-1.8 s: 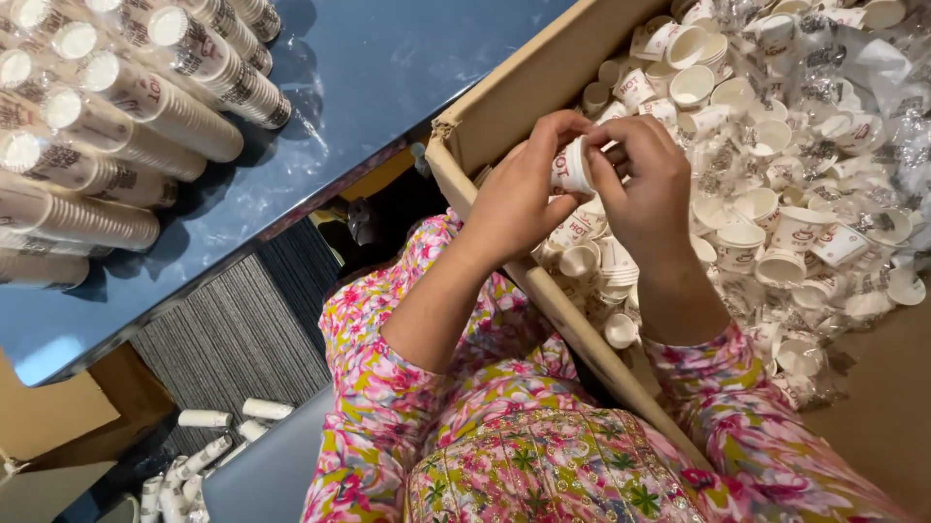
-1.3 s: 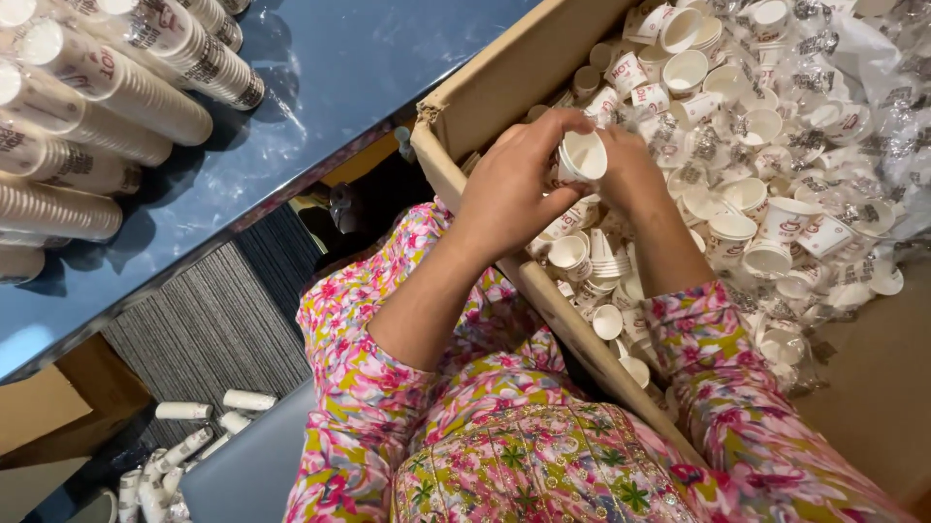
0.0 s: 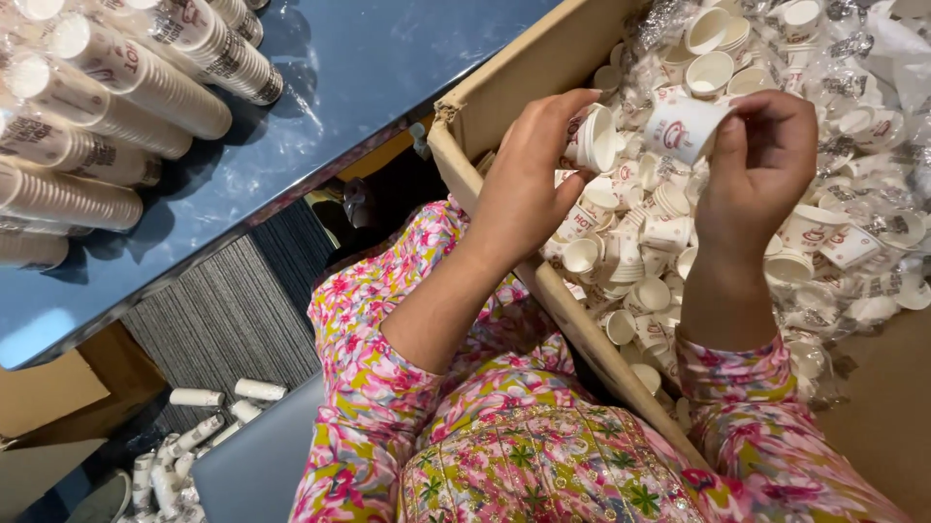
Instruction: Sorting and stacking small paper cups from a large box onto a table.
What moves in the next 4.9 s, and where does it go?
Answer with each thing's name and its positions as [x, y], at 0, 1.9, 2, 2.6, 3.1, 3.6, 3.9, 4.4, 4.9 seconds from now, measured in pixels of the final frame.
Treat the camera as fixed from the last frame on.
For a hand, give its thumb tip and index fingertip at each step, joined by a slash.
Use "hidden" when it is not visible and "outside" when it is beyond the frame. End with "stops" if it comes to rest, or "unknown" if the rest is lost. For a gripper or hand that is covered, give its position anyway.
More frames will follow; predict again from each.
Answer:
short stack of white paper cups: [586, 139] [575, 148] [576, 156] outside hidden hidden hidden hidden hidden
short stack of white paper cups: hidden hidden hidden hidden [527, 203] [595, 178] [589, 177] [589, 185] [593, 191]
white printed paper cup: hidden hidden hidden [628, 150] [682, 184] [619, 178] hidden hidden hidden
white printed paper cup: hidden hidden hidden hidden hidden hidden hidden [680, 164] [616, 189]
left hand: [583, 175]/[591, 93] [578, 187]/[595, 121] [579, 192]/[593, 125] outside [529, 232]/[497, 181] [594, 219]/[603, 153] [580, 216]/[598, 154] [590, 225]/[592, 117] [586, 228]/[610, 128]
right hand: [718, 119]/[725, 110] [574, 185]/[572, 136] [549, 192]/[547, 153] [635, 150]/[625, 130] [702, 207]/[702, 229] [628, 169]/[625, 154] [573, 215]/[562, 188] [711, 145]/[725, 150] [630, 164]/[632, 150]

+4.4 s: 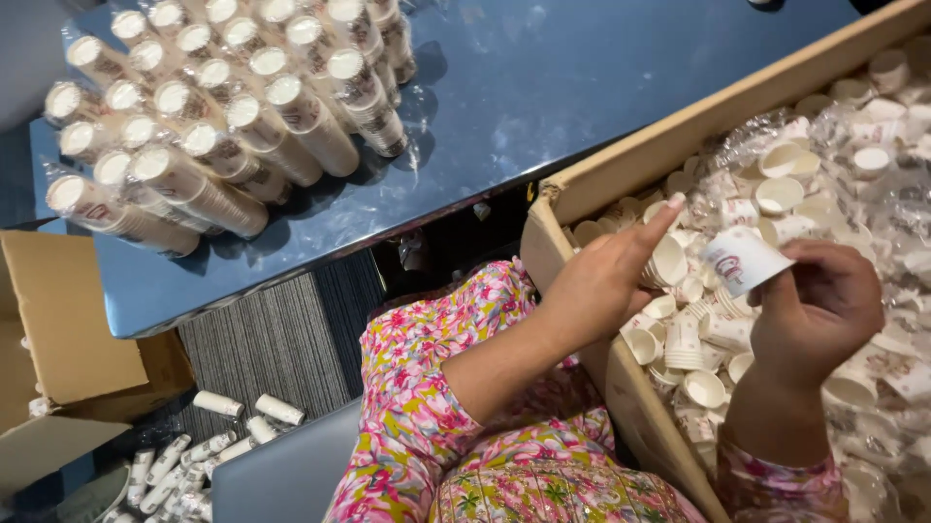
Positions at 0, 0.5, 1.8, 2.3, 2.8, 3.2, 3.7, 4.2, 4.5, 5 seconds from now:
short stack of white paper cups: [660, 261] [662, 268] [677, 261] [671, 261] [688, 264] [654, 268] [582, 319] [540, 308] [542, 317] [531, 309]
white printed paper cup: [745, 260] [682, 270] hidden hidden hidden hidden hidden hidden hidden hidden
white printed paper cup: hidden hidden hidden hidden [802, 248] [707, 278] hidden hidden hidden hidden
left hand: [652, 298]/[676, 204] [648, 299]/[689, 217] [658, 301]/[695, 224] [656, 293]/[680, 225] [650, 280]/[700, 214] [662, 297]/[654, 223] [574, 351]/[575, 314] [545, 342]/[537, 289] [552, 353]/[544, 287] [546, 343]/[532, 278]
right hand: [776, 249]/[791, 255] [698, 251]/[703, 239] [715, 243]/[713, 231] [644, 243]/[641, 231] [837, 258]/[861, 217] [672, 293]/[705, 254] [655, 311]/[672, 226] [583, 280]/[578, 260] [581, 283]/[574, 271] [576, 279]/[569, 259]

